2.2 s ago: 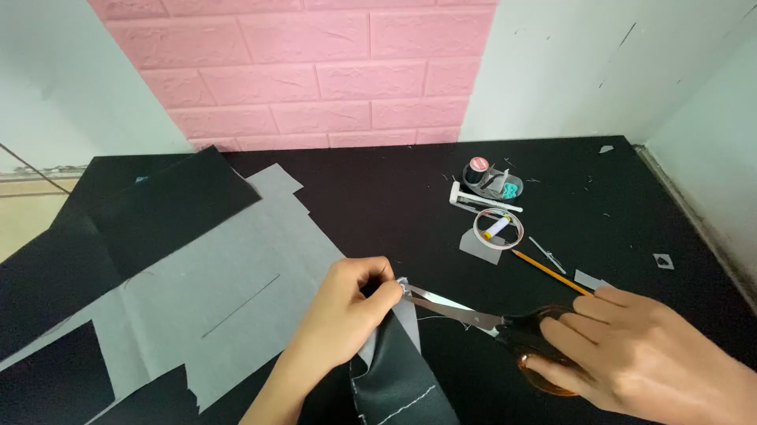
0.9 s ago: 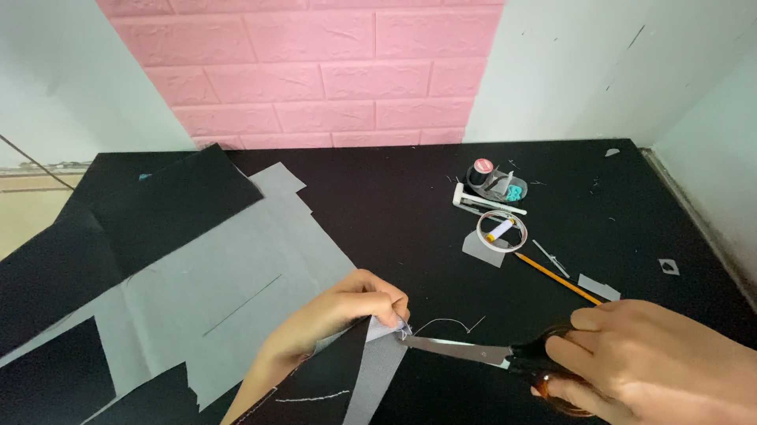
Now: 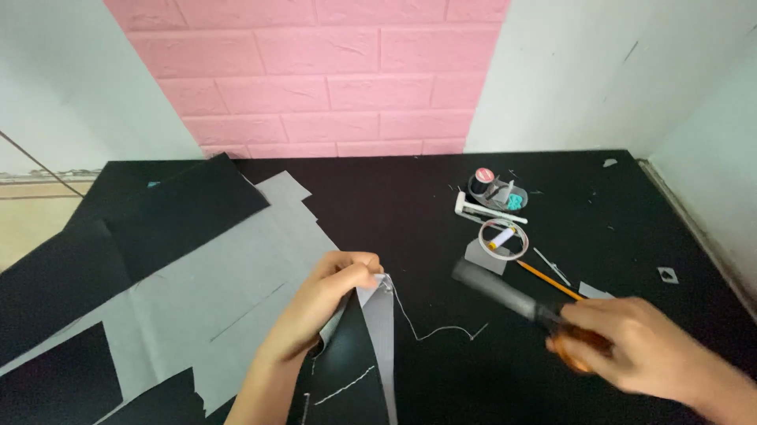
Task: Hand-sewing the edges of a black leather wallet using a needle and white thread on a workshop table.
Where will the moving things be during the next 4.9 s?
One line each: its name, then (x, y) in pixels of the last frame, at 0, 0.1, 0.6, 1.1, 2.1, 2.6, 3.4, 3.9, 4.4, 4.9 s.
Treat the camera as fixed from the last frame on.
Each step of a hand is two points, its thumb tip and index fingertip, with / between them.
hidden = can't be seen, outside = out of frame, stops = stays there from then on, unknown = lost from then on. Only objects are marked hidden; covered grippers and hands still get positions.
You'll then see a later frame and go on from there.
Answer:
scissors with amber handles: (538, 314) (539, 302) (533, 308) (530, 307) (511, 301) stops
black leather wallet with white stitching: (352, 366) (359, 360) (419, 336) (431, 309) (371, 299) (307, 246) (362, 290) (354, 301) (385, 267) (425, 210)
sewing needle with white thread: (478, 332) (478, 332) (478, 332) (557, 283) (691, 202) (602, 238) (470, 292) (400, 283) (421, 298) (454, 280)
left hand: (375, 280)/(342, 284) (370, 273)/(335, 278) (395, 251)/(390, 282) (410, 283)/(403, 263) (373, 295)/(364, 243) (312, 240)/(307, 230) (367, 277)/(365, 241) (364, 283)/(352, 213) (366, 252)/(354, 216) (376, 246)/(398, 237)
right hand: (558, 350)/(557, 352) (547, 333)/(559, 335) (564, 328)/(565, 318) (466, 257)/(443, 215) (727, 189)/(735, 232) unknown

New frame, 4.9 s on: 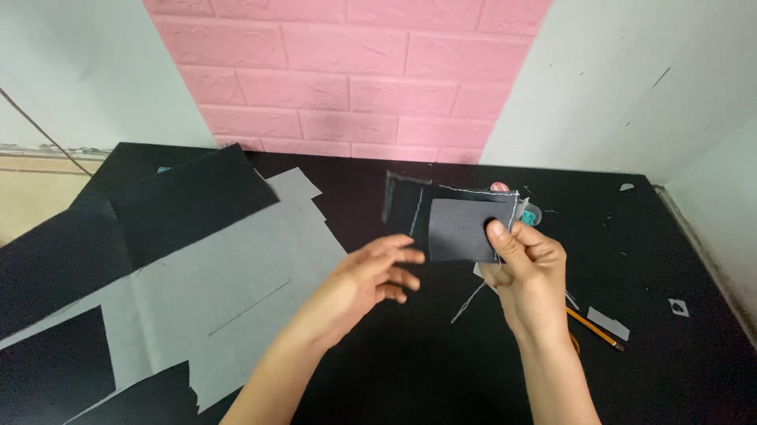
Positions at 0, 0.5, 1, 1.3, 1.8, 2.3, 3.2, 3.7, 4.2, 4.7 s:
black leather wallet with white stitching: (447, 220) (377, 239) (361, 248) (358, 249) (357, 257) (316, 259) (308, 286) (309, 287) (338, 303) (348, 254)
sewing needle with white thread: (473, 295) (449, 302) (432, 307) (434, 305) (436, 312) (440, 319) (419, 276) (418, 278) (420, 304) (434, 287)
left hand: (393, 253)/(415, 245) (402, 259)/(399, 222) (408, 252)/(394, 230) (400, 260)/(386, 226) (424, 262)/(410, 244) (394, 251)/(375, 236) (401, 270)/(387, 275) (406, 287)/(401, 272) (412, 280)/(425, 278) (412, 262)/(395, 244)
right hand: (493, 229)/(490, 251) (453, 244)/(462, 273) (434, 255)/(439, 274) (442, 258)/(439, 266) (436, 260)/(438, 276) (468, 278)/(428, 248) (433, 294)/(424, 279) (431, 293)/(421, 281) (441, 290)/(430, 291) (449, 277)/(453, 280)

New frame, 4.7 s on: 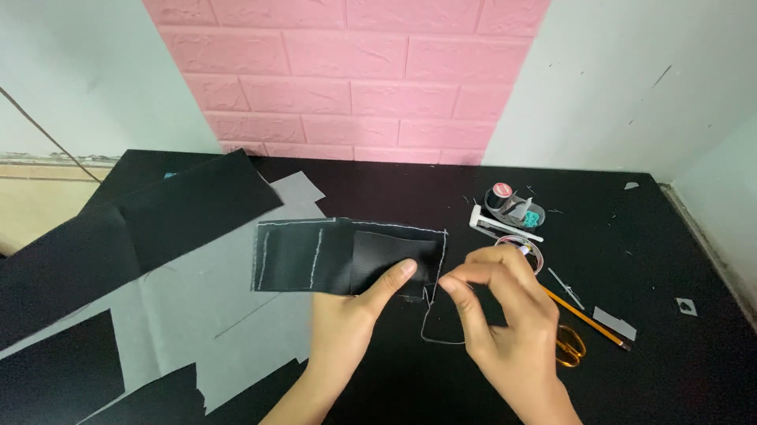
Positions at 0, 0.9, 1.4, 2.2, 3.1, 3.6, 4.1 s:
black leather wallet with white stitching: (349, 257) (337, 249) (329, 247) (389, 262) (266, 228) (250, 221) (332, 234)
sewing needle with white thread: (434, 289) (414, 302) (484, 240) (430, 281) (645, 186) (645, 274) (422, 281)
left hand: (412, 265)/(395, 247) (394, 250)/(374, 230) (380, 245)/(365, 232) (396, 258)/(400, 260) (281, 210)/(287, 206) (271, 200)/(274, 201) (382, 230)/(355, 199)
right hand: (449, 279)/(452, 282) (420, 290)/(434, 225) (517, 220)/(514, 203) (429, 279)/(427, 287) (713, 234)/(714, 211) (707, 248)/(684, 269) (435, 290)/(428, 277)

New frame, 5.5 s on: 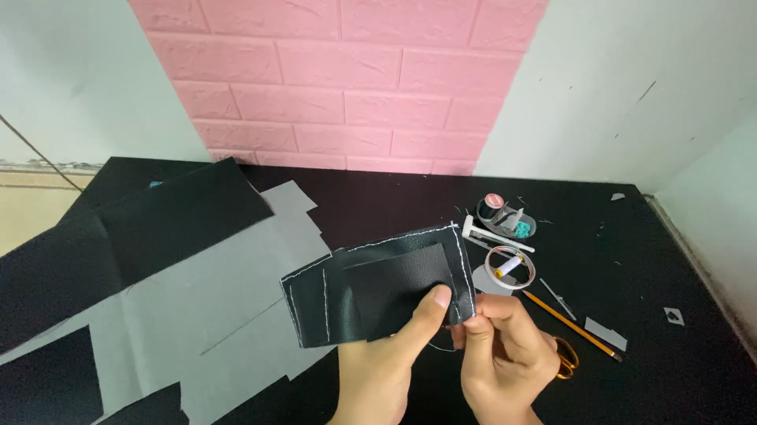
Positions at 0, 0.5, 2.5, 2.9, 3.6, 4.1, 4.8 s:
black leather wallet with white stitching: (378, 287) (388, 295) (284, 264) (333, 272) (355, 298) (346, 302) (367, 291)
sewing needle with white thread: (461, 327) (466, 340) hidden hidden (459, 302) (457, 302) (463, 319)
left hand: (441, 290)/(405, 259) (447, 297)/(419, 263) (374, 235)/(301, 215) (419, 261)/(398, 250) (449, 299)/(428, 273) (446, 314)/(436, 277) (451, 307)/(440, 291)

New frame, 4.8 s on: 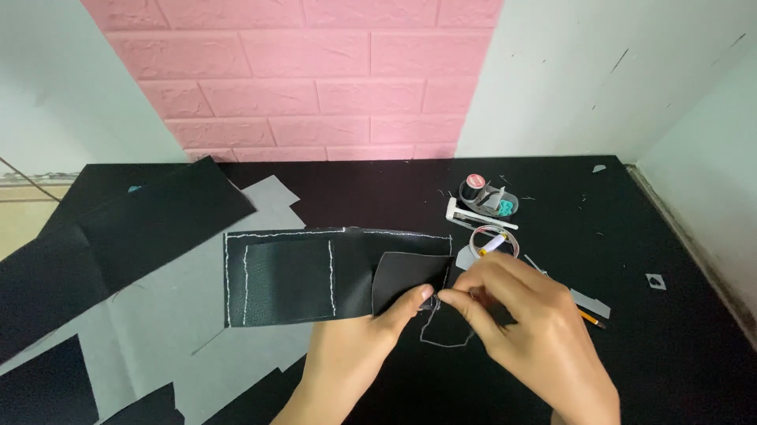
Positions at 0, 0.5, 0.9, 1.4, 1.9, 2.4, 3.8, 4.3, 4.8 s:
black leather wallet with white stitching: (343, 277) (346, 266) (348, 262) (334, 251) (301, 244) (344, 237) (283, 230) (311, 252) (302, 251)
sewing needle with white thread: (436, 297) (433, 307) (435, 307) (421, 297) (507, 243) (401, 245) (468, 234) (436, 265) (559, 235)
left hand: (426, 286)/(416, 271) (425, 293)/(418, 272) (426, 292)/(417, 277) (411, 273)/(397, 244) (383, 262)/(364, 253) (370, 241)/(377, 240) (309, 220)/(318, 221) (390, 247)/(374, 228) (385, 249)/(380, 243)
right hand: (444, 294)/(462, 302) (436, 284)/(443, 294) (435, 294)/(441, 297) (426, 282)/(434, 269) (542, 254)/(538, 276) (474, 260)/(468, 264) (489, 242)/(478, 245) (445, 269)/(434, 262) (603, 237)/(577, 257)

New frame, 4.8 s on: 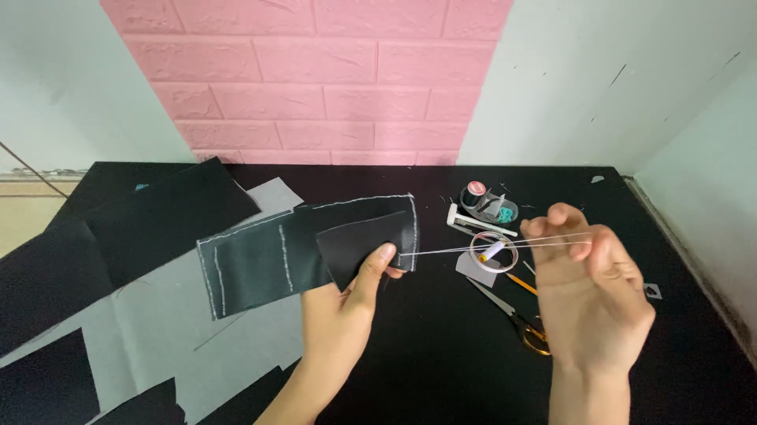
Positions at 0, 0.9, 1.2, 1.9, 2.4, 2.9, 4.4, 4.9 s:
black leather wallet with white stitching: (307, 250) (347, 252) (343, 251) (252, 222) (258, 216) (248, 219) (339, 249) (347, 266)
sewing needle with white thread: (556, 240) (408, 301) (407, 284) hidden hidden (659, 305) (398, 278) (410, 295)
left hand: (388, 250)/(383, 244) (405, 252)/(403, 263) (401, 250)/(371, 231) (288, 204)/(279, 195) (289, 202)/(276, 195) (275, 206)/(267, 194) (373, 249)/(366, 239) (400, 271)/(365, 226)
right hand: (598, 242)/(573, 261) (479, 261)/(461, 270) (399, 295)/(406, 297) unknown

